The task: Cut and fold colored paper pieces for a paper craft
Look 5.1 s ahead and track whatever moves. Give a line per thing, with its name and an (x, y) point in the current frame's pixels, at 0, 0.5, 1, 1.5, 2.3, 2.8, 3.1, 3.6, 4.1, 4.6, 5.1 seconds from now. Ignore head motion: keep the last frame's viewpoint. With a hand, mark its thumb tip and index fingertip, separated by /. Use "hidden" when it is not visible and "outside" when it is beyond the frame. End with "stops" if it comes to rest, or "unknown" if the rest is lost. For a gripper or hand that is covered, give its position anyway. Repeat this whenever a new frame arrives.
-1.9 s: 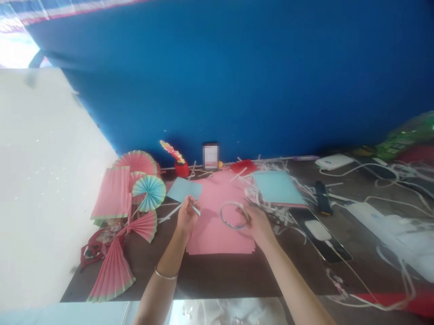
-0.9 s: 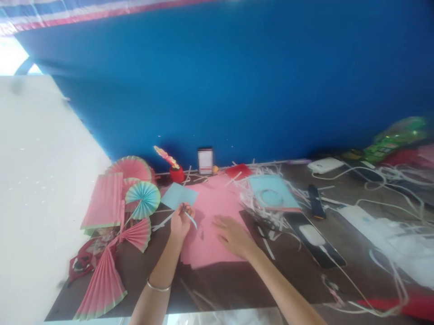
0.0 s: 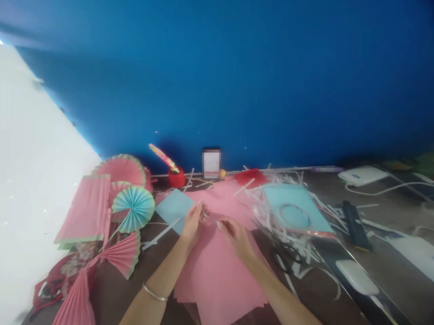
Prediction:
light blue taped paper strip: (213, 218) (207, 211) (207, 207) (210, 208) (220, 212) (222, 218) (222, 220) (228, 220) (228, 225) (227, 225) (251, 235)
left hand: (199, 203)/(202, 203) (207, 208)/(212, 211) (214, 213)/(217, 220) (217, 216)/(220, 226) (221, 227)/(225, 229) (220, 225)/(224, 228) (219, 226)/(223, 229) (215, 228)/(216, 233) (216, 231)/(216, 233) (219, 232)/(221, 236) (205, 214)/(208, 222)
right hand: (220, 225)/(217, 223) (224, 219)/(223, 216) (222, 221)/(220, 220) (222, 222)/(223, 222) (227, 221)/(226, 220) (225, 225)/(219, 222) (225, 224)/(221, 223) (257, 209)/(252, 209) (304, 211)/(314, 195) (237, 223)/(231, 220) (263, 213)/(261, 213)

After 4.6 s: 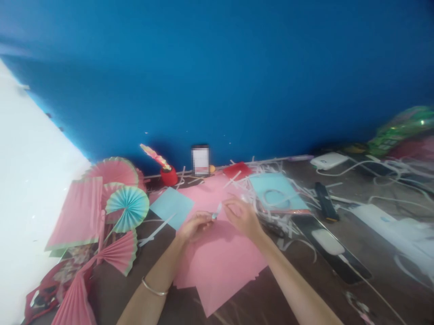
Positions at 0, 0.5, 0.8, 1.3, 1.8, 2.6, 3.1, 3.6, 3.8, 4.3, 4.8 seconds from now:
light blue taped paper strip: (218, 210) (239, 215) (235, 214) (232, 220) (231, 221) (205, 207) stops
left hand: (212, 218)/(214, 222) (198, 204)/(201, 211) (191, 203)/(191, 198) (202, 219)/(200, 206) (202, 213)/(202, 204) (201, 207)/(205, 202) stops
right hand: (226, 208)/(221, 205) (248, 195)/(246, 196) (234, 205)/(233, 208) (226, 208)/(226, 211) (225, 208)/(225, 211) (202, 206)/(212, 211) (203, 206)/(214, 211) (204, 206)/(209, 211) (203, 205)/(208, 211) (205, 207)/(211, 213) (205, 207)/(212, 212)

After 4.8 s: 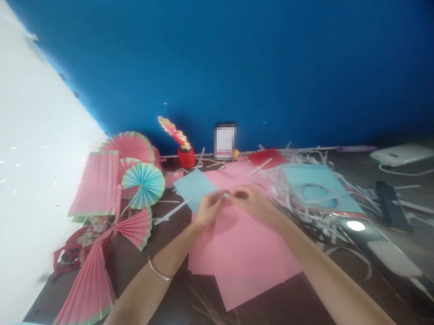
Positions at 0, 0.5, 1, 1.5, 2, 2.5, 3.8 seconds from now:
light blue taped paper strip: (230, 197) (230, 197) (247, 212) (247, 205) (233, 197) (233, 199) (223, 217)
left hand: (225, 196)/(229, 191) (225, 196)/(230, 191) (224, 193)/(229, 190) (224, 193)/(228, 191) (224, 193)/(225, 189) (232, 202)/(227, 194) (262, 253)/(243, 230)
right hand: (230, 195)/(238, 203) (231, 195)/(238, 202) (231, 196)/(243, 206) (230, 194)/(234, 200) (231, 195)/(234, 202) (236, 199)/(241, 208) (232, 202)/(226, 201)

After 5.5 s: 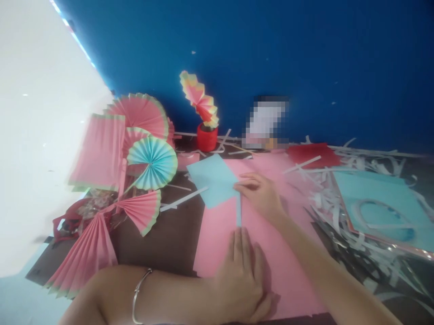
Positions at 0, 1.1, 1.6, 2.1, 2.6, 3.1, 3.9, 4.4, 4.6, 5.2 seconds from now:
light blue taped paper strip: (239, 210) (241, 207) (240, 206) (240, 206) (239, 205) (238, 201) (237, 200) (239, 202) (246, 206) (242, 220)
pink paper sheet: (280, 247) (280, 247) (280, 247) (280, 247) (280, 247) (280, 247) (280, 247) (283, 252) (278, 256) (271, 266)
small light blue paper square: (213, 180) (213, 180) (213, 180) (213, 180) (213, 180) (213, 180) (213, 180) (213, 180) (229, 175) (249, 175)
left hand: (275, 294)/(262, 244) (240, 242)/(244, 234) (255, 255)/(245, 229) (267, 270)/(247, 232) (264, 266)/(246, 234) (266, 271)/(243, 237) (264, 270)/(245, 233) (260, 264)/(247, 231) (255, 261)/(245, 227) (242, 206)/(246, 188)
right hand: (235, 185)/(239, 179) (238, 185)/(241, 182) (236, 186)/(241, 183) (237, 187)/(240, 185) (235, 186)/(239, 184) (238, 184)/(241, 171) (233, 179)/(244, 154) (258, 188)/(260, 189) (276, 190)/(275, 193) (291, 215)/(286, 216)

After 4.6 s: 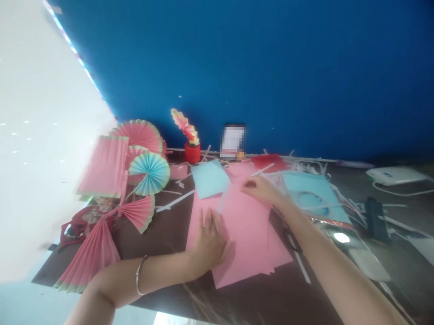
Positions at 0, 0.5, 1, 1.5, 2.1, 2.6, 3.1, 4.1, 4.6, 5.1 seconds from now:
light blue taped paper strip: (223, 200) (222, 212) (232, 218) (249, 204) (270, 213) (268, 212) (269, 212) (242, 198) (236, 188) (241, 189)
pink paper sheet: (244, 231) (242, 241) (263, 245) (262, 253) (287, 277) (287, 279) (296, 288) (278, 272) (233, 236) (244, 232)
small light blue paper square: (210, 179) (223, 178) stops
white-backed taped paper strip: (176, 201) (176, 201) (176, 201) (176, 201) (176, 201) (176, 201) (176, 201) (176, 201) (176, 201) (198, 186)
left hand: (231, 239)/(223, 216) (220, 201)/(223, 188) (216, 199)/(219, 187) (249, 204)/(246, 201) (264, 218)/(270, 214) (261, 215)/(266, 213) (261, 214)/(266, 214) (217, 188)/(220, 185) (174, 203)/(174, 203) (192, 197)/(194, 196)
right hand: (242, 188)/(243, 190) (252, 203)/(250, 205) (260, 209)/(258, 211) (268, 215)/(264, 215) (286, 219)/(277, 216) (281, 217)/(273, 216) (281, 218)/(275, 216) (274, 203)/(265, 202) (261, 199)/(257, 196) (249, 210)/(248, 200)

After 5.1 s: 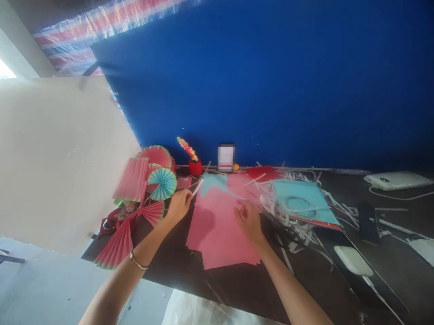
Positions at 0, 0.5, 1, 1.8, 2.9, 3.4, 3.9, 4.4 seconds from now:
white-backed taped paper strip: (196, 190) (237, 203) (232, 200) (219, 204) (224, 199) stops
left hand: (191, 198)/(193, 198) (221, 211)/(221, 210) (220, 209)/(220, 212) (222, 212)/(225, 215) (221, 217)/(229, 217) (220, 219)/(227, 222) (220, 219)/(227, 221) (221, 215)/(228, 215)
right hand: (235, 209)/(236, 201) (237, 205)/(237, 207) (241, 204)/(242, 207) (231, 215)/(226, 213) (228, 217)/(224, 218) (226, 217)/(224, 220) (226, 217)/(225, 221) (226, 217)/(223, 217)

